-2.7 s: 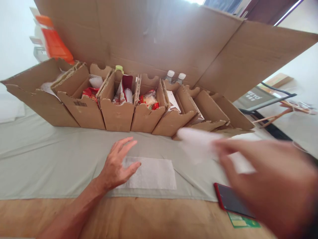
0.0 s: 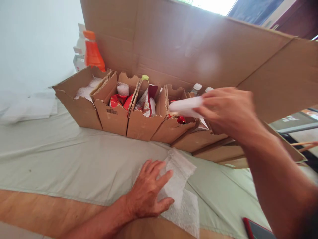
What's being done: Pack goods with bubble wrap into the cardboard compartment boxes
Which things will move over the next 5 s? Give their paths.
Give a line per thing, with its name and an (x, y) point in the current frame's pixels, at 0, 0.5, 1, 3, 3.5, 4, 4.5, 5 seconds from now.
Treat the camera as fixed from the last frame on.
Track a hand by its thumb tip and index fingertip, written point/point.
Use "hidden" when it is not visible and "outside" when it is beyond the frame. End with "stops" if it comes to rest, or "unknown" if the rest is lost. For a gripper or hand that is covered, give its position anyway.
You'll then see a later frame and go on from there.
bubble wrap roll: (186, 106) (150, 164) (150, 164) hidden hidden hidden hidden hidden
bubble wrap roll: (123, 89) (123, 89) (123, 89) (168, 172) (176, 173) (185, 174) hidden hidden
bubble wrap piece: (88, 90) (88, 90) (88, 90) (88, 90) (94, 82) hidden hidden hidden
bundle of bubble wrap: hidden hidden hidden (167, 183) (167, 183) (167, 183) (168, 177) (102, 159)
left hand: (171, 200)/(171, 176) (170, 196)/(169, 184) (173, 198)/(170, 181) (103, 123)/(111, 115) (103, 73)/(98, 67) unknown
right hand: (195, 110)/(195, 116) (182, 120)/(178, 121) unknown

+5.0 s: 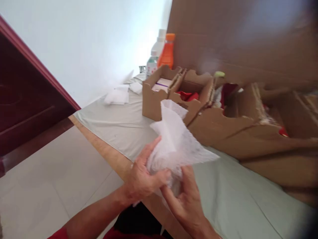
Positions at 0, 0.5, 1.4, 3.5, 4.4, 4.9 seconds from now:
cardboard box with red and pink snack packets: hidden hidden hidden outside outside (274, 189)
bundle of bubble wrap: (176, 146) (123, 102) (124, 100) hidden hidden hidden
left hand: (168, 170)/(161, 138) (118, 98)/(117, 87) (119, 101)/(119, 90) (179, 195)/(202, 199) outside/(280, 212) outside/(245, 202)
right hand: (165, 178)/(170, 165) (128, 121)/(130, 109) (126, 116)/(128, 103) outside unknown

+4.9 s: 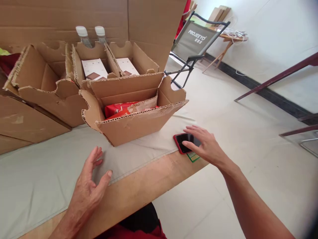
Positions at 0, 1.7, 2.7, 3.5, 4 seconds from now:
bubble wrap strip: hidden hidden hidden (69, 189) (60, 201)

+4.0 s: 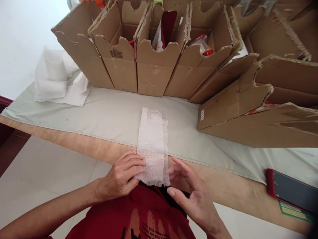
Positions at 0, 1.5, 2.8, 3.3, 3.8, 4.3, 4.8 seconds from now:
cardboard box with red and pink snack packets: (261, 106) (261, 106) (261, 106) (261, 106) outside outside outside
bubble wrap strip: (153, 147) (158, 136) (178, 176) (264, 153) outside (298, 110) (254, 118)
left hand: (137, 171)/(146, 170) (143, 147)/(150, 143) (169, 175)/(176, 148) (223, 141)/(265, 111) (261, 124)/(291, 129) (258, 127)/(282, 134) (265, 133)/(295, 141)
right hand: (167, 183)/(169, 158) (162, 158)/(155, 154) (177, 176)/(173, 167) unknown

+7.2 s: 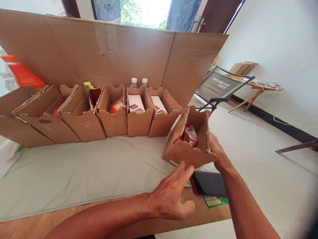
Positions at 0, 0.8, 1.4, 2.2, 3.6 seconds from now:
cardboard box with red and pink snack packets: (190, 139) (191, 116) (177, 110) stops
cardboard box with white carton: (164, 112) (164, 112) (164, 112) hidden (115, 181)
left hand: (191, 211)/(192, 168) (141, 185)/(149, 178) (141, 185)/(149, 178) (136, 159)/(136, 135) (76, 196)/(79, 173)
right hand: (209, 136)/(203, 128) (190, 130)/(190, 128) (174, 121)/(174, 109) unknown

